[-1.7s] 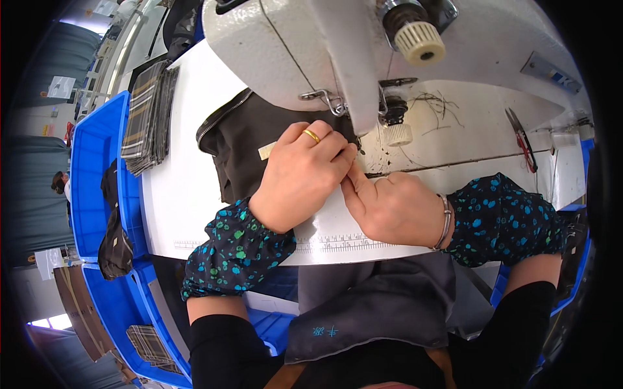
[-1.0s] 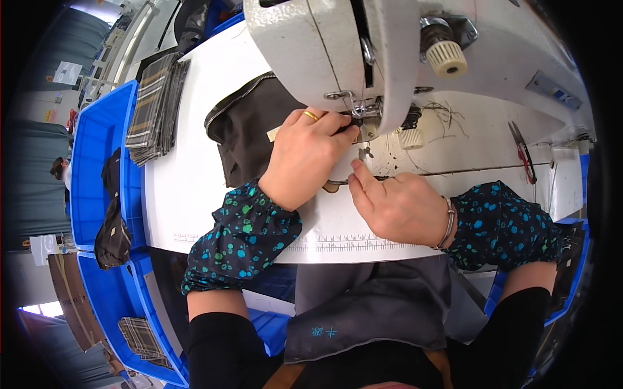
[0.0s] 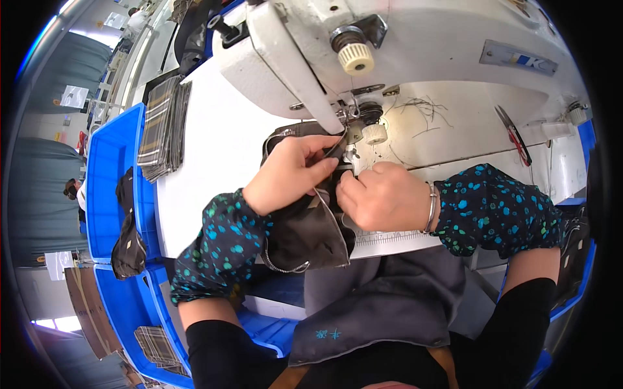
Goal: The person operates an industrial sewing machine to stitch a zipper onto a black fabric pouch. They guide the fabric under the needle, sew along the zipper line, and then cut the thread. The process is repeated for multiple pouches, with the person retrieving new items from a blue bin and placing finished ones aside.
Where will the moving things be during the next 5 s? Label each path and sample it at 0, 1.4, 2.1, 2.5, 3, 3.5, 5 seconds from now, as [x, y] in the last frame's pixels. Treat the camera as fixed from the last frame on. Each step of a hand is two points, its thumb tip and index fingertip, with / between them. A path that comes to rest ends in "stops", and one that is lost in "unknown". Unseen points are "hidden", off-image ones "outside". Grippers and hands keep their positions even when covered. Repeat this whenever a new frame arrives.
black zippered pouch: [304, 209] [303, 181] [303, 182] [296, 159] [297, 146] [296, 149] [294, 133]
left hand: [335, 166]/[336, 145] [343, 197]/[356, 172] [344, 210]/[353, 190] [342, 167]/[350, 153] [334, 176]/[344, 162] [333, 188]/[349, 168] [337, 182]/[337, 169]
right hand: [357, 203]/[360, 195] [374, 232]/[378, 215] [372, 245]/[377, 227] [365, 205]/[368, 190] [366, 208]/[368, 196] [368, 214]/[366, 197] [362, 176]/[363, 169]

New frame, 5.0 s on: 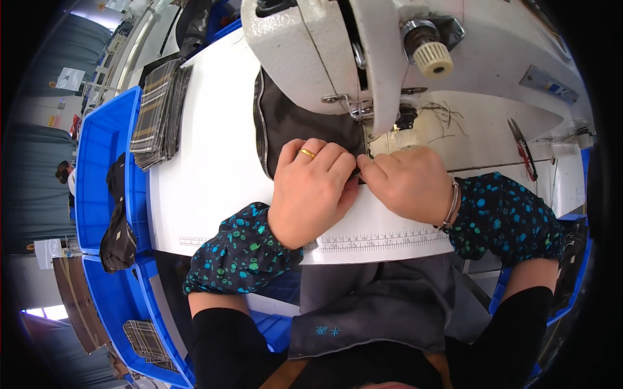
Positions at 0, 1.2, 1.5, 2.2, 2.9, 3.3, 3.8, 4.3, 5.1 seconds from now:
black zippered pouch: [304, 126] [298, 122] [295, 115] [294, 116] [289, 113] [289, 114] [278, 105] [290, 159] [570, 290]
left hand: [346, 181]/[348, 168] [345, 169]/[352, 162] [345, 161]/[349, 152] [343, 161]/[350, 151] [339, 154]/[349, 138] [337, 154]/[349, 138] [330, 137]/[350, 121] [333, 199]/[353, 181] [354, 221]/[361, 213]
right hand: [373, 177]/[374, 170] [374, 172]/[372, 161] [377, 163]/[370, 149] [376, 166]/[376, 162] [377, 162]/[380, 159] [379, 168]/[383, 166] [380, 169]/[384, 166] [369, 188]/[368, 174] unknown

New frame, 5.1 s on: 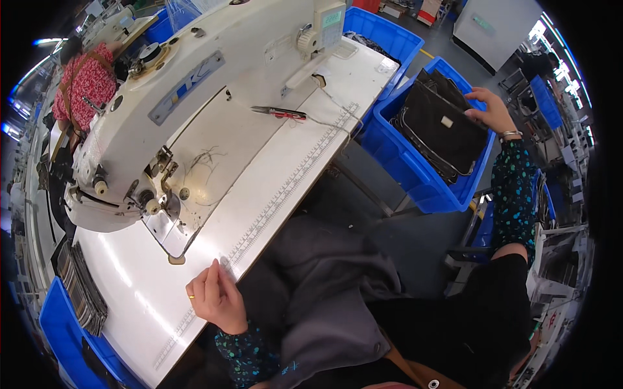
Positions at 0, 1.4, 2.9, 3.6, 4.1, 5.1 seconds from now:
plaid fabric panel: hidden [80, 283] [171, 273] [164, 286] [164, 286] [182, 296]
black-lined plaid pouch piece with zipper: hidden [100, 372] [95, 382] [204, 341] [265, 351] [160, 274]
left hand: [218, 269]/[214, 261] [85, 305]/[85, 307] unknown
right hand: [468, 113]/[466, 94] [378, 126]/[371, 116] [219, 240]/[202, 241] [232, 322]/[218, 314] [264, 358]/[272, 339] [213, 254]/[196, 258]

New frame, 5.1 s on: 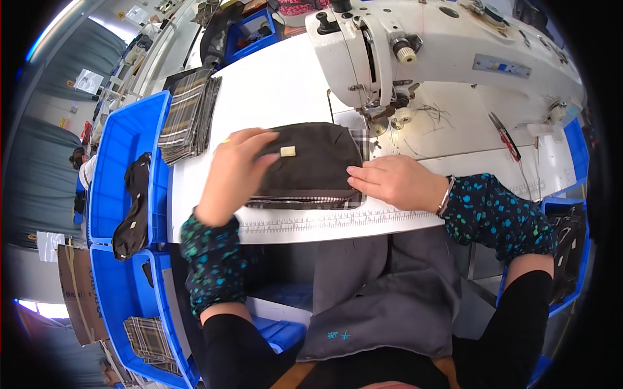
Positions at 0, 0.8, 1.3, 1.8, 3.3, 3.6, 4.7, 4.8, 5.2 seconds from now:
plaid fabric panel: [316, 199] [330, 201] [333, 214] [333, 214] [342, 204] [346, 200] [288, 180] stops
black-lined plaid pouch piece with zipper: [302, 163] [305, 176] [304, 182] [305, 183] [299, 166] [299, 161] [305, 152] stops
left hand: [274, 163]/[272, 139] [348, 144]/[338, 133] [348, 150]/[338, 143] [346, 143]/[337, 140] [357, 133]/[351, 126] [360, 127]/[353, 111] [364, 178]/[372, 164] [365, 178]/[373, 165] [364, 180]/[377, 164]
right hand: [373, 190]/[356, 180] [370, 197]/[360, 182] [374, 183]/[365, 168] [373, 186]/[367, 170] [383, 172]/[377, 157] [385, 168]/[377, 151] [386, 200]/[389, 190] [386, 201]/[389, 191] [389, 201]/[382, 188]

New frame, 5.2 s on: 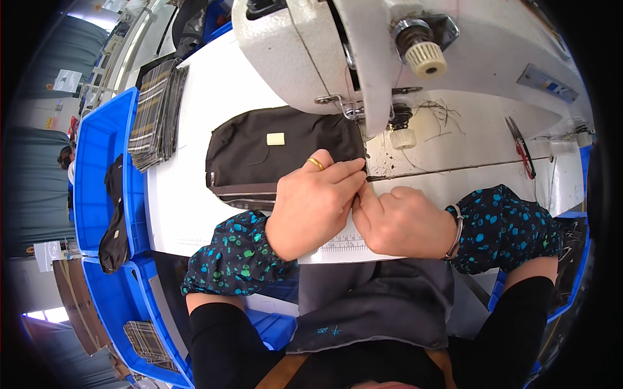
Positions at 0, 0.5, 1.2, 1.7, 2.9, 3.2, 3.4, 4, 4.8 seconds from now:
plaid fabric panel: [253, 204] [250, 181] [243, 182] [241, 183] [242, 183] [240, 188] [254, 193] [298, 207] [322, 219]
black-lined plaid pouch piece with zipper: [277, 156] [266, 133] [268, 134] [268, 133] [267, 134] [260, 137] [256, 150] [255, 150] [285, 183]
left hand: [347, 192]/[363, 173] [350, 153]/[356, 138] [336, 174]/[351, 149] [345, 159]/[351, 145] [337, 166]/[355, 148] [338, 154]/[348, 134] [339, 153]/[346, 135] [339, 154]/[348, 134] [326, 136]/[323, 128]
right hand: [376, 214]/[368, 199] [372, 183]/[370, 167] [370, 190]/[359, 175] [394, 156]/[396, 153] [373, 181]/[368, 164] [376, 165]/[358, 144] [382, 157]/[362, 136] [367, 166]/[364, 159] [372, 159]/[375, 158]

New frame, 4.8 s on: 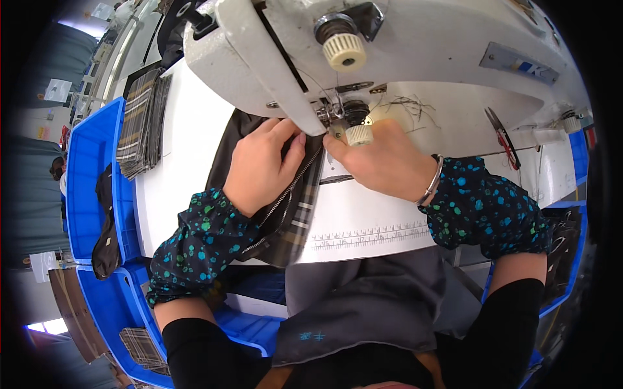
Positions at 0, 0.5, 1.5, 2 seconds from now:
plaid fabric panel: [297, 219] [322, 222] [244, 190] [193, 192]
black-lined plaid pouch piece with zipper: [261, 185] [276, 206] [215, 147] [218, 145]
left hand: [300, 138]/[298, 130] [305, 155]/[304, 155] [228, 185]/[253, 170] [314, 258]/[315, 247]
right hand: [347, 159]/[351, 158] [336, 162]/[337, 155] [340, 179]/[335, 171] [341, 186]/[328, 171]

